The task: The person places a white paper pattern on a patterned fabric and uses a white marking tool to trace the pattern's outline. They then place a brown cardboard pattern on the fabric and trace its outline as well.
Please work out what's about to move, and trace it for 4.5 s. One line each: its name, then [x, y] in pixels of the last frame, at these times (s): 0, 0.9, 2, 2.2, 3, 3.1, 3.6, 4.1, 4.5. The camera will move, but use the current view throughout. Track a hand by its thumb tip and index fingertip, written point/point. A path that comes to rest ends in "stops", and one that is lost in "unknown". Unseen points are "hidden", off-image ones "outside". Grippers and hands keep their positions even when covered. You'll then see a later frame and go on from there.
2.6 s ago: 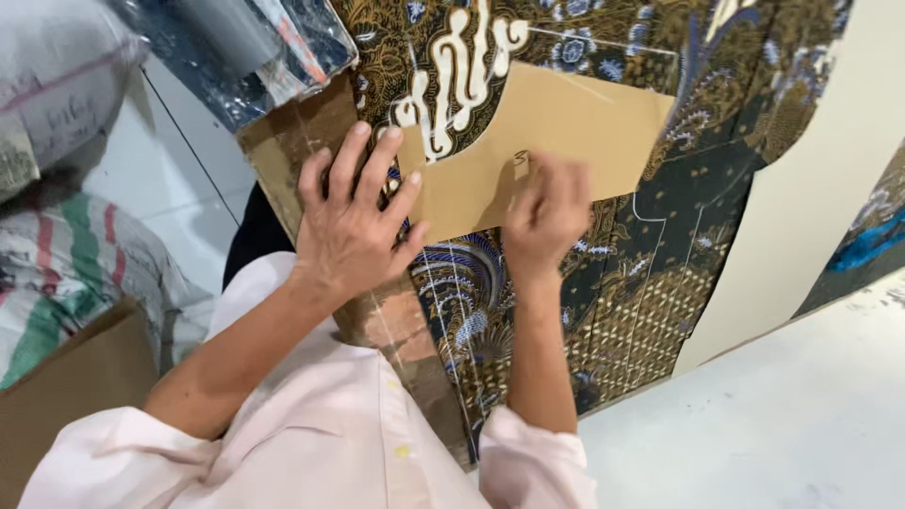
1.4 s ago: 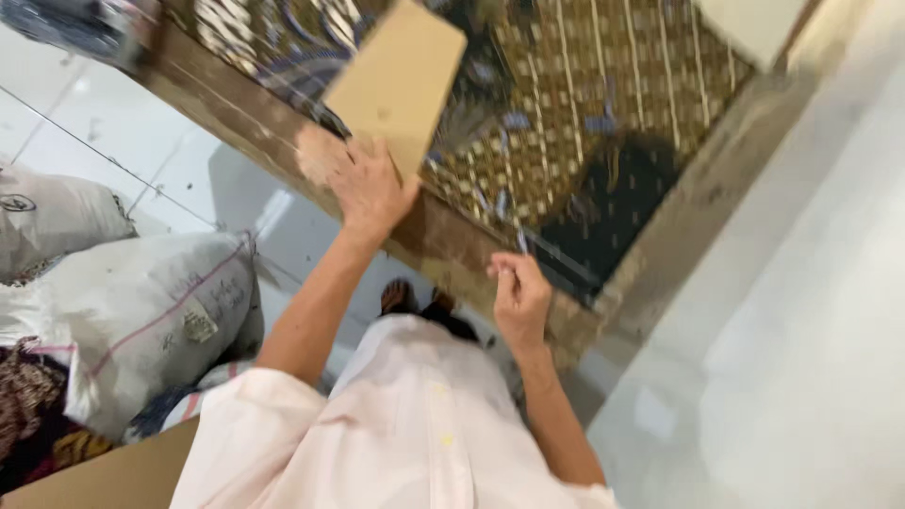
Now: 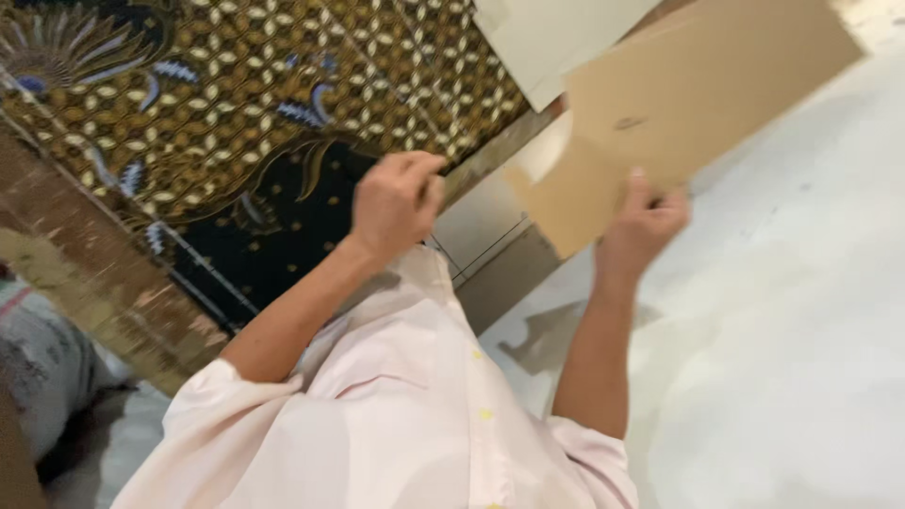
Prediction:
brown cardboard yoke pattern: [679, 113] outside outside [774, 24] outside outside outside stops
large off-white shirt pattern: [559, 35] outside outside outside outside outside outside outside outside
left hand: [441, 188]/[445, 168] [551, 54]/[498, 46] outside outside outside outside outside outside outside
right hand: [638, 169]/[640, 163] outside outside [794, 24]/[779, 35] outside outside outside outside outside

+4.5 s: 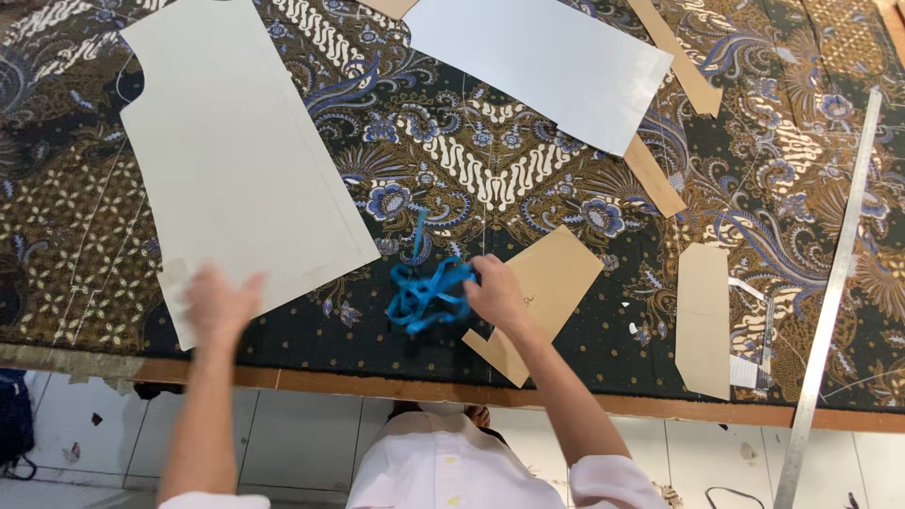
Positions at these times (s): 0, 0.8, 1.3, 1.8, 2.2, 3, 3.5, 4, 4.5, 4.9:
long metal ruler: [834, 290] [834, 290] [901, 344] outside outside stops
beige cardboard cuff pattern: [703, 320] [703, 320] [695, 309] [687, 310] [667, 297] [743, 294] [816, 299] outside hidden hidden
black and white pocket frame template: [751, 335] [751, 335] [751, 335] [751, 335] [751, 335] [809, 323] [886, 339] outside outside [678, 319]
left hand: [265, 281]/[220, 284] [497, 292]/[506, 266] [710, 346]/[709, 321] [731, 333]/[705, 291] [707, 304]/[698, 286] [782, 291]/[777, 287] [870, 284]/[859, 282] [807, 290]/[787, 271] [798, 322]/[785, 313] [661, 382]/[658, 370]
right hand: [468, 280]/[470, 272] [692, 349]/[709, 342] [859, 465]/[877, 482] outside [837, 352]/[841, 336] [830, 281]/[828, 285] outside outside outside [785, 322]/[761, 304]

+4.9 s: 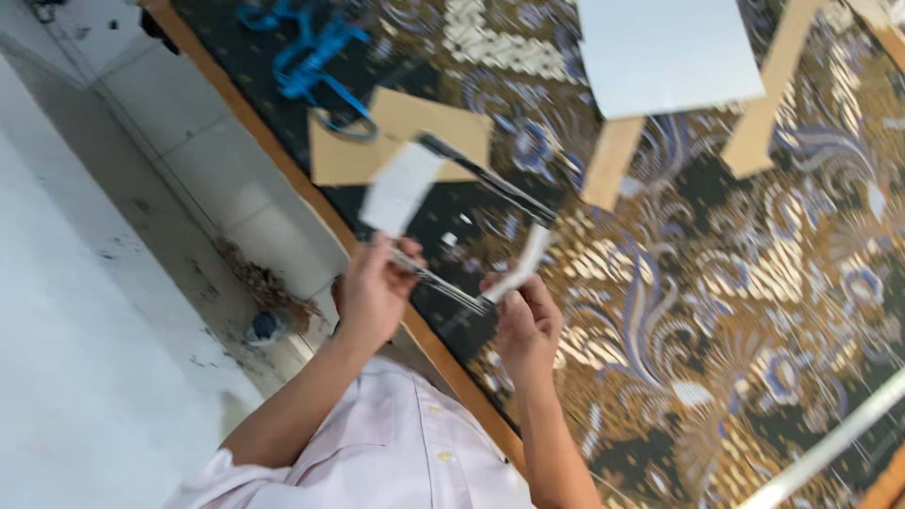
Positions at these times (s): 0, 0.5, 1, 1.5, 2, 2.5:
black and white pocket frame template: [455, 223] outside outside outside outside outside
left hand: [377, 238]/[390, 236] outside outside outside outside outside
right hand: [518, 289]/[519, 262] outside outside outside outside outside

